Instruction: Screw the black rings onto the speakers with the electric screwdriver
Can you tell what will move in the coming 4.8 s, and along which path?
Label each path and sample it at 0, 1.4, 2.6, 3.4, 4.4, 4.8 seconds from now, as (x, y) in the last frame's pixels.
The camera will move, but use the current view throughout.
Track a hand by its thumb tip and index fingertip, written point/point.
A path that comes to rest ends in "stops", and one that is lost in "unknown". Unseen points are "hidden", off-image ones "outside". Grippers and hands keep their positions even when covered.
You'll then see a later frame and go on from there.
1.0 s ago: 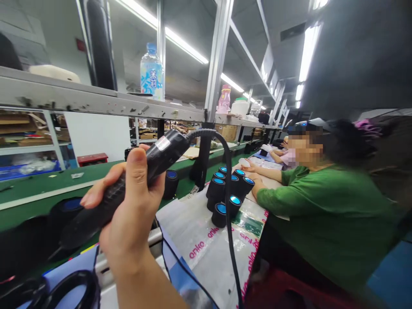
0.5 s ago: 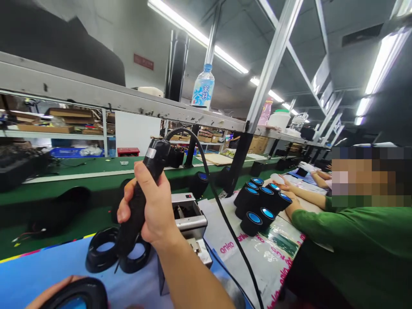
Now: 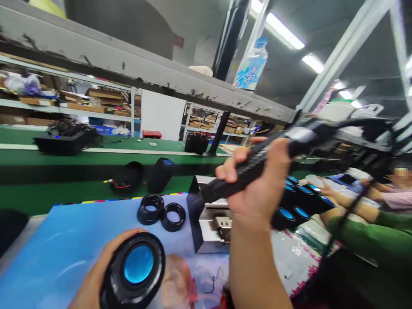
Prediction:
black corded electric screwdriver: (261, 163) (166, 246) (192, 230) (169, 263) (178, 258) (174, 264)
black cylindrical speaker with blue end: (134, 271) outside (145, 293) (136, 305) outside (121, 308)
black plastic ring: (173, 216) hidden (174, 221) (145, 284) (151, 281) (147, 282)
left hand: (142, 297)/(132, 234) outside/(147, 269) outside/(142, 244) outside/(128, 255) outside/(110, 257) outside/(114, 258)
right hand: (280, 131)/(253, 142) (140, 256)/(146, 235) (159, 254)/(171, 213) outside/(139, 248) outside/(160, 232) outside/(158, 241)

